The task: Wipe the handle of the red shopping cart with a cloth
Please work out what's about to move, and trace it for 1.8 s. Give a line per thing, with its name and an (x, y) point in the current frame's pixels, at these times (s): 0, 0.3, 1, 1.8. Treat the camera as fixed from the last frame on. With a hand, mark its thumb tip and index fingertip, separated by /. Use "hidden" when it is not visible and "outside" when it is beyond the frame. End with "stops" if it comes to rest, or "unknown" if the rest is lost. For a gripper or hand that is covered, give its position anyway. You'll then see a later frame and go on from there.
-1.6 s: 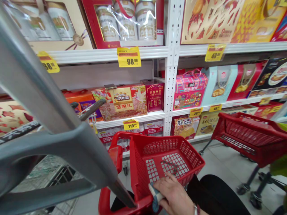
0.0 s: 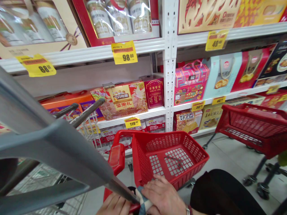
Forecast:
blue and white cloth: (143, 201) (164, 186) (148, 197) (144, 202)
right hand: (144, 211)/(139, 194) (169, 189)/(161, 180) (149, 204)/(145, 191) (147, 210)/(142, 195)

